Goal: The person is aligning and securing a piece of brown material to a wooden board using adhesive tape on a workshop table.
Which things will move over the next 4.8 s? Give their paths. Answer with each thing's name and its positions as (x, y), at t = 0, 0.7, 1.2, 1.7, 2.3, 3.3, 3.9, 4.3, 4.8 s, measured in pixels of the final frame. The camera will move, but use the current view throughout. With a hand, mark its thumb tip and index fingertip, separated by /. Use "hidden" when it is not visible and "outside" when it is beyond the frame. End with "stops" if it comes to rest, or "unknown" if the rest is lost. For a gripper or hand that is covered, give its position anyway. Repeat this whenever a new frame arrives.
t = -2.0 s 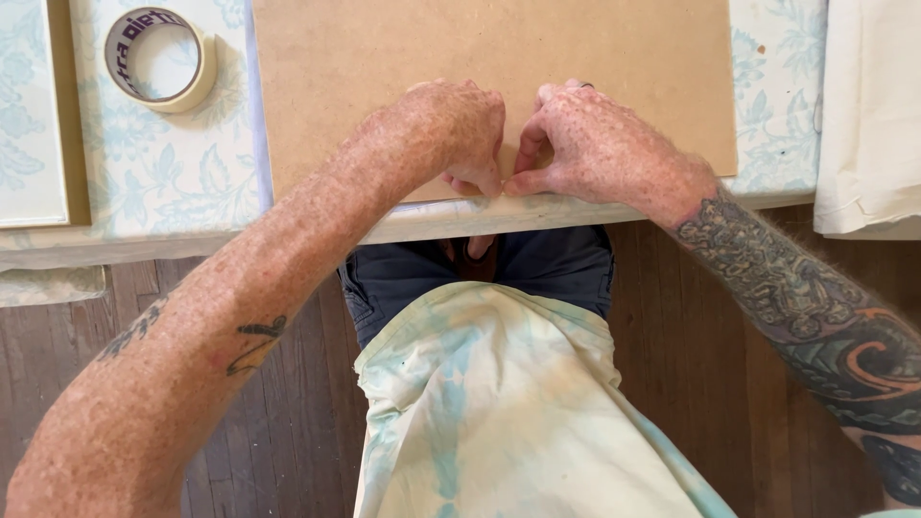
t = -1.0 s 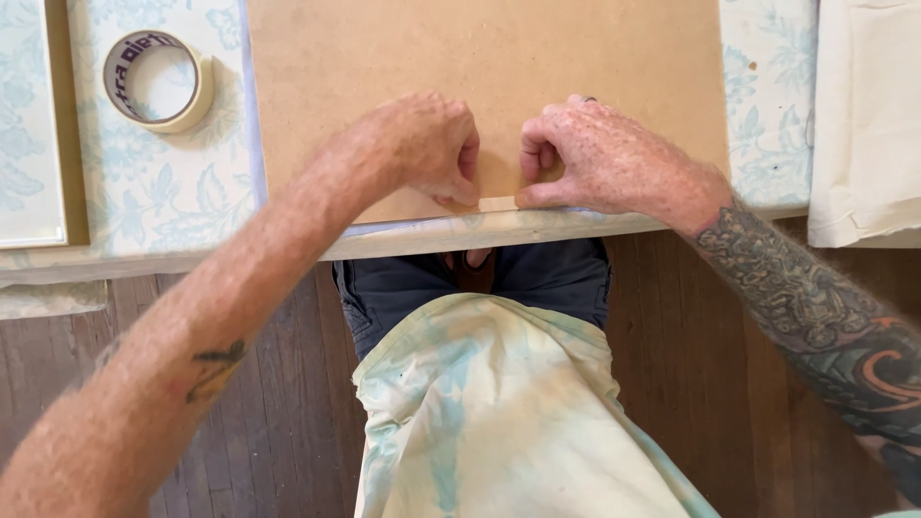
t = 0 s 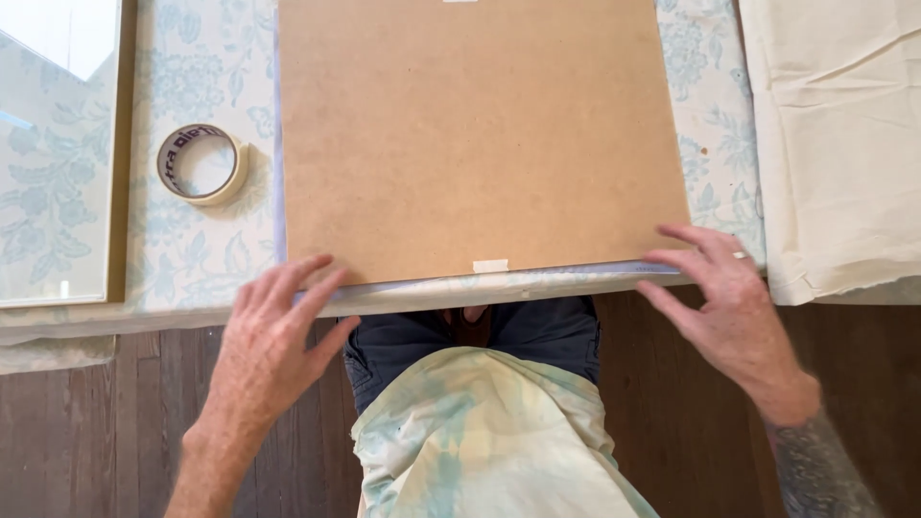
brown backing board: (478, 127) (478, 127) (478, 127) (478, 127) (478, 127) (489, 119) (476, 122) (483, 119) (496, 123)
pale lavender fabric sheet: (279, 187) (279, 187) (279, 187) (279, 187) (279, 187) (308, 189) (298, 206) hidden hidden
left hand: (356, 325)/(346, 267) (351, 319)/(353, 270) (314, 324)/(313, 306) (326, 303)/(329, 288) (591, 275)/(640, 220) (655, 259)/(703, 223) (660, 265)/(693, 235) (666, 266)/(698, 238) (653, 266)/(703, 234)
right hand: (644, 292)/(649, 257) (598, 292)/(586, 250) (664, 296)/(670, 278) (679, 283)/(681, 265) (684, 267)/(689, 252) (687, 267)/(698, 253) (681, 274)/(694, 255) (684, 270)/(702, 256) (694, 265)/(709, 248)

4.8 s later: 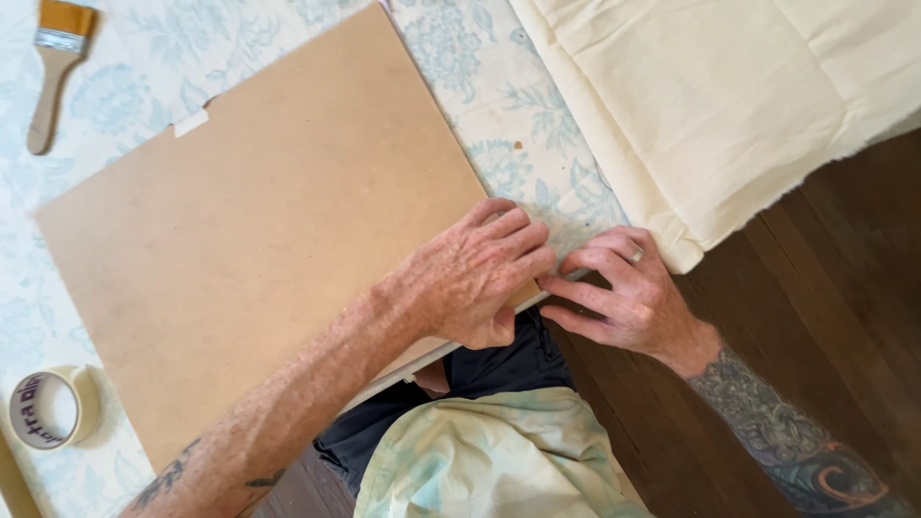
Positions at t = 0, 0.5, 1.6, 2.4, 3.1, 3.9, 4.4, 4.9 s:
brown backing board: (282, 245) (282, 241) (290, 231) (283, 243) (270, 251) (303, 235) (292, 231) (262, 260)
pale lavender fabric sheet: hidden hidden hidden (223, 471) (191, 488) outside outside outside
left hand: (502, 316)/(531, 268) (536, 318)/(528, 275) (525, 301)/(530, 271) (504, 291)/(519, 277) (522, 341)/(500, 291) (472, 343)/(473, 306) (441, 352)/(434, 330) outside
right hand: (538, 302)/(542, 281) (542, 297)/(541, 272) (544, 289)/(550, 271) (546, 283)/(550, 274) (545, 289)/(540, 281) (537, 290)/(530, 276) (506, 309)/(492, 299) (514, 310)/(498, 297)

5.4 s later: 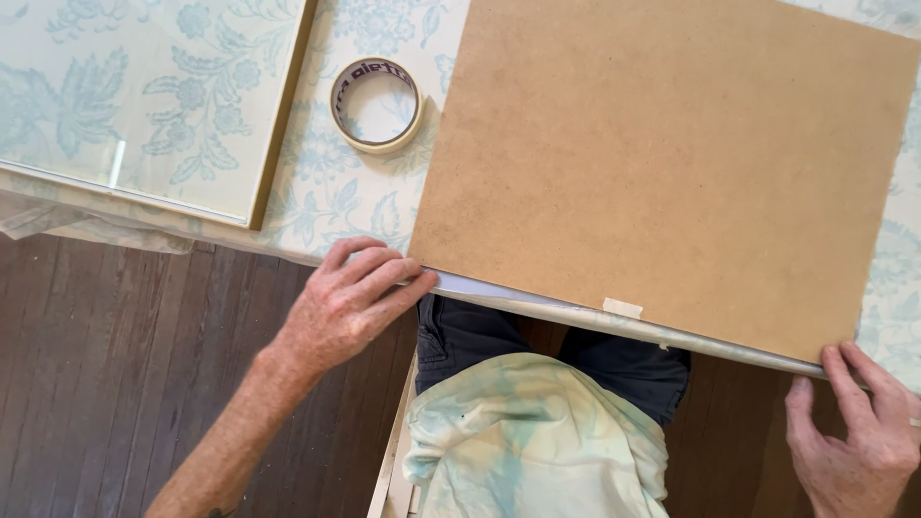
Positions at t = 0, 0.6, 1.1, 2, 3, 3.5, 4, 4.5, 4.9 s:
brown backing board: (662, 150) (662, 150) (662, 150) (662, 150) (662, 150) (669, 161) (661, 200) (666, 198) (697, 198)
pale lavender fabric sheet: (458, 286) (422, 273) (414, 271) (425, 256) stops
left hand: (408, 281)/(432, 274) (381, 265)/(391, 260) (412, 291)/(389, 267) (461, 189)/(476, 123) (594, 390)/(592, 348) (633, 380)/(599, 331) (600, 364)/(599, 348) (580, 350)/(582, 360) (434, 307)/(418, 276)
right hand: (817, 369)/(832, 349) (812, 369)/(824, 349) (813, 364)/(824, 346) (821, 368)/(839, 345) (800, 26)/outside outside (733, 19)/(715, 41) (741, 31)/(730, 27) outside/(918, 67)

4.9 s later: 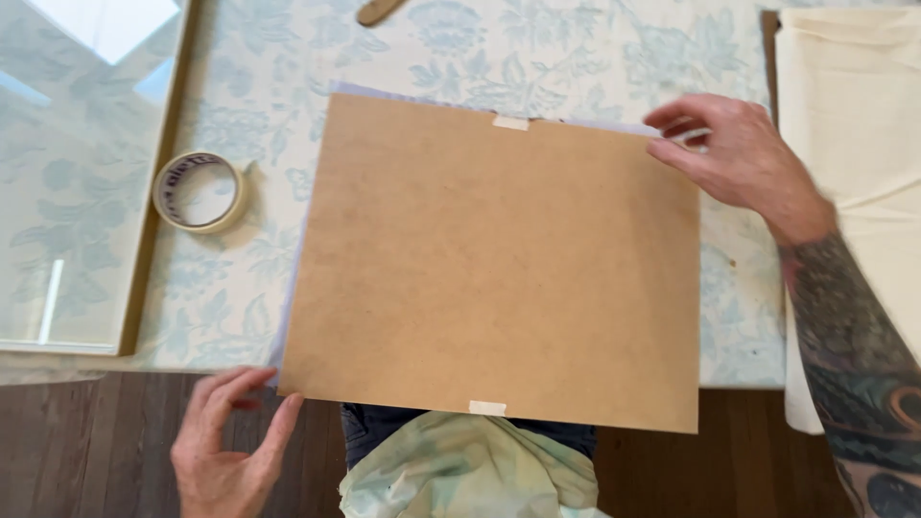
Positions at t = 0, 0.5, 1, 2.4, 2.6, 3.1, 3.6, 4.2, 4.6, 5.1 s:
brown backing board: (501, 259) (502, 255) (501, 252) (488, 263) (490, 264) (484, 264) (481, 269) (449, 279) (441, 269) (438, 262)
pale lavender fabric sheet: (282, 324) (282, 324) (282, 324) (266, 359) (268, 355) (270, 344) (280, 326) (268, 329) (261, 383) (266, 350)
left hand: (292, 397)/(269, 371) (312, 391)/(324, 333) (317, 383)/(328, 336) (318, 386)/(305, 393) (315, 385)/(303, 385) (313, 385)/(301, 392) (319, 397)/(320, 392) (313, 400)/(311, 375) (314, 408)/(309, 387) (314, 415)/(305, 391)
right hand: (655, 145)/(647, 130) (689, 312)/(685, 280) (623, 391)/(625, 324) (374, 109)/(385, 95) (363, 118)/(368, 92) (353, 106)/(354, 92) (358, 93)/(350, 96) (283, 226)/(283, 246) (219, 304)/(291, 313) (230, 271)/(304, 266)

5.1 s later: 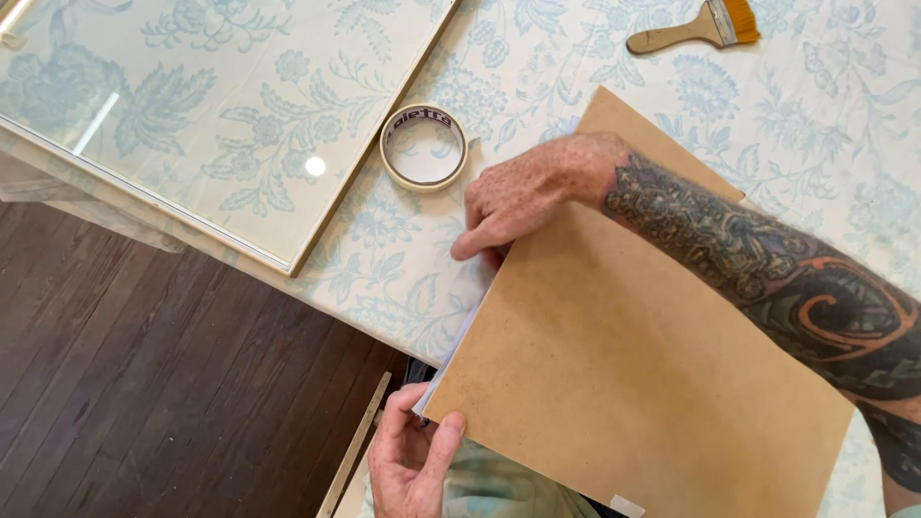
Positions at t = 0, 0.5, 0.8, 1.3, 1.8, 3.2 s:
brown backing board: (662, 338) (655, 333) (659, 330) (663, 329) (659, 324) (685, 281)
pale lavender fabric sheet: (453, 345) (470, 312) (479, 295) (495, 262) (493, 254) (575, 75)
left hand: (454, 421)/(441, 388) (453, 418)/(443, 388) (453, 416)/(443, 388) (449, 414)/(438, 383) (442, 407)/(429, 381) (562, 95)/(563, 87)
right hand: (453, 252)/(511, 274) (483, 236)/(519, 188) (499, 204)/(544, 194) (531, 133)/(582, 118) (557, 111)/(579, 127) (802, 95)/(791, 80)

